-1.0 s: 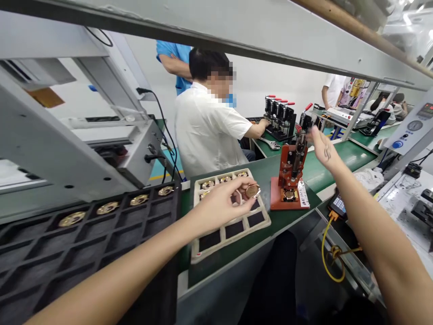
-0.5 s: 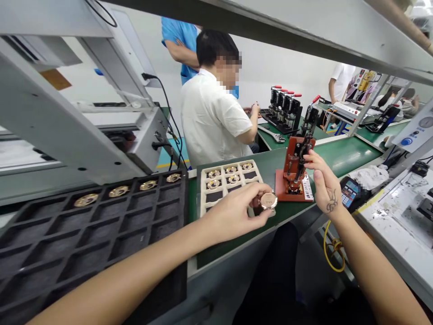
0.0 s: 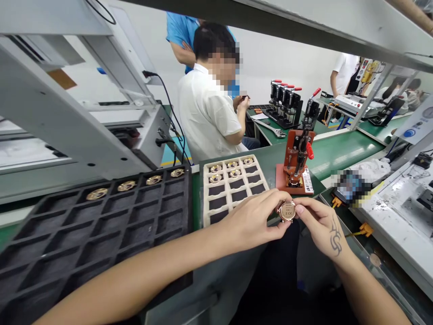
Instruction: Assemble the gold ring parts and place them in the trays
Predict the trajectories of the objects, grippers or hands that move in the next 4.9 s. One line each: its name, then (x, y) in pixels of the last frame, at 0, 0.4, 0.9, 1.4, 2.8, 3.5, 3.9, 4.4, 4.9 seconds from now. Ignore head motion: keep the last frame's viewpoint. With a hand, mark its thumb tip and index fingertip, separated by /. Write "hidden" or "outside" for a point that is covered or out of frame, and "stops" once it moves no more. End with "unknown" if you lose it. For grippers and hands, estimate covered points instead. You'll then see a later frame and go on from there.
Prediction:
gold watch case: (288, 211) (293, 215) (294, 220) (290, 220) (41, 205) (41, 205) hidden hidden hidden
gold watch case: (235, 172) (235, 172) (235, 172) (235, 172) (235, 172) (277, 177) (400, 235) outside outside
left hand: (284, 219)/(291, 207) (292, 224)/(298, 212) (292, 228)/(300, 215) (293, 234)/(300, 215) unknown
right hand: (295, 207)/(287, 204) (300, 210)/(293, 209) (302, 217)/(296, 214) (299, 222)/(294, 217) (313, 240)/(312, 236) (346, 237)/(335, 232) (379, 240)/(384, 222) outside outside

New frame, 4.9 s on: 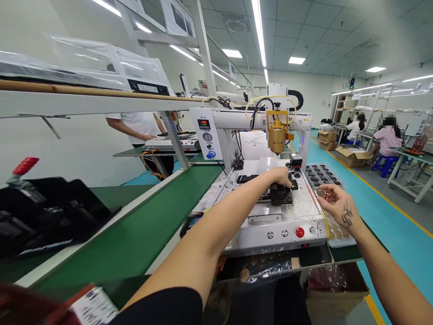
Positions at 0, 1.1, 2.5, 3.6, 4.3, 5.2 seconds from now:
gold watch case: (321, 192) (280, 178) stops
gold watch case: (290, 181) (237, 219) (242, 297) (249, 302) outside outside
round gold case back: hidden hidden hidden (268, 290) (250, 313) outside
left hand: (292, 187)/(287, 183) (239, 231)/(242, 217) (244, 309)/(246, 295) (254, 313)/(253, 293) outside/(229, 302) outside/(229, 307)
right hand: (317, 198)/(319, 191) (292, 185)/(292, 184) (262, 305)/(255, 305) (266, 286)/(270, 282) (248, 302)/(259, 310) (227, 323)/outside

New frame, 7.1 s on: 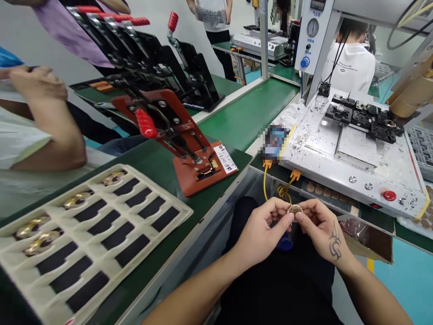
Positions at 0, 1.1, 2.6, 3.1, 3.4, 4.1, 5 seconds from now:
gold watch case: (295, 211) (234, 159) (200, 171) stops
round gold case back: (295, 210) (235, 159) (200, 170) stops
red-handled toggle press lever: (145, 124) (64, 7) (38, 2) (144, 122) stops
left hand: (294, 214)/(293, 215) outside (49, 211)/(61, 187) (124, 225)/(127, 203) (150, 229)/(153, 205) (169, 237)/(176, 212) (81, 235)/(90, 231)
right hand: (296, 213)/(295, 212) (233, 169)/(232, 157) unknown

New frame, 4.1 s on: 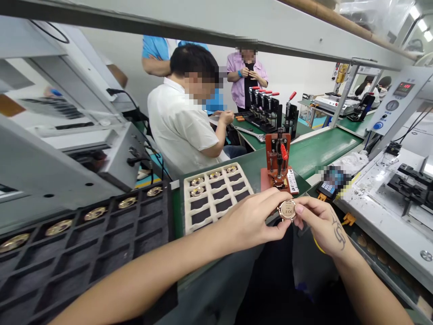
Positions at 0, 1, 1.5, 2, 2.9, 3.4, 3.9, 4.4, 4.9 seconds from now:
gold watch case: (288, 209) (225, 203) (142, 207) (145, 209) (157, 216) hidden hidden hidden hidden
gold watch case: (198, 191) (198, 191) (198, 191) (193, 193) (314, 210) outside outside outside outside
left hand: (285, 217)/(293, 205) (242, 197)/(239, 196) (148, 208)/(148, 209) (196, 195)/(192, 197) (296, 200)/(305, 204) (416, 242)/outside outside outside outside
right hand: (295, 206)/(287, 207) (274, 242)/(260, 238) unknown

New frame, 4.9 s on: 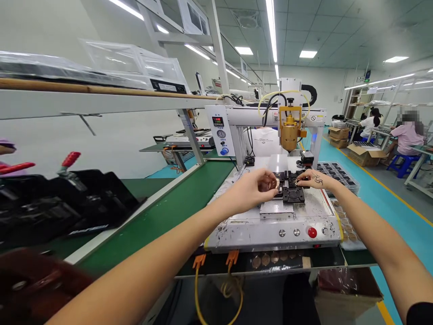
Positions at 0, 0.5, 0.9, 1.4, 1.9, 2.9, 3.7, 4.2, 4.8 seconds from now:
gold watch case: (269, 183) (261, 221) (283, 275) (288, 282) (287, 287) (291, 273) (260, 289) (256, 294) (260, 300)
gold watch case: (300, 181) (291, 177) stops
round gold case back: hidden hidden hidden hidden (301, 263) (314, 270) (295, 289) (286, 297) (270, 302)
left hand: (276, 192)/(275, 186) (264, 231)/(266, 217) (285, 291)/(288, 277) (289, 294)/(294, 280) (290, 302)/(295, 289) (295, 288)/(295, 269) (263, 290)/(275, 275) (259, 296)/(272, 278) (261, 299)/(274, 279)
right hand: (297, 184)/(297, 183) (309, 184)/(307, 184) (329, 232)/(336, 233) (303, 265)/(297, 263) (306, 281)/(298, 280) (313, 267)/(313, 260) (295, 280)/(303, 294) (289, 287)/(296, 301) (277, 295)/(283, 308)

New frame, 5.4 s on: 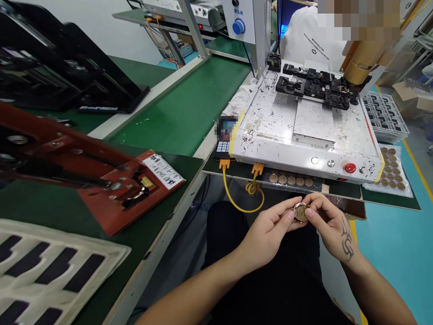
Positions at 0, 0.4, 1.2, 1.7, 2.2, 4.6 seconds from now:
gold watch case: (301, 212) (300, 213) (292, 204) (287, 209) (266, 197) hidden
round gold case back: (301, 212) (300, 213) (292, 204) (287, 208) (266, 197) hidden
left hand: (299, 212)/(306, 197) (301, 216)/(306, 199) (292, 210)/(291, 208) (288, 215)/(285, 214) (210, 211)/(209, 198) unknown
right hand: (307, 209)/(310, 218) (305, 210)/(310, 219) (294, 204)/(293, 204) (288, 211)/(285, 208) (261, 215)/(247, 200) unknown

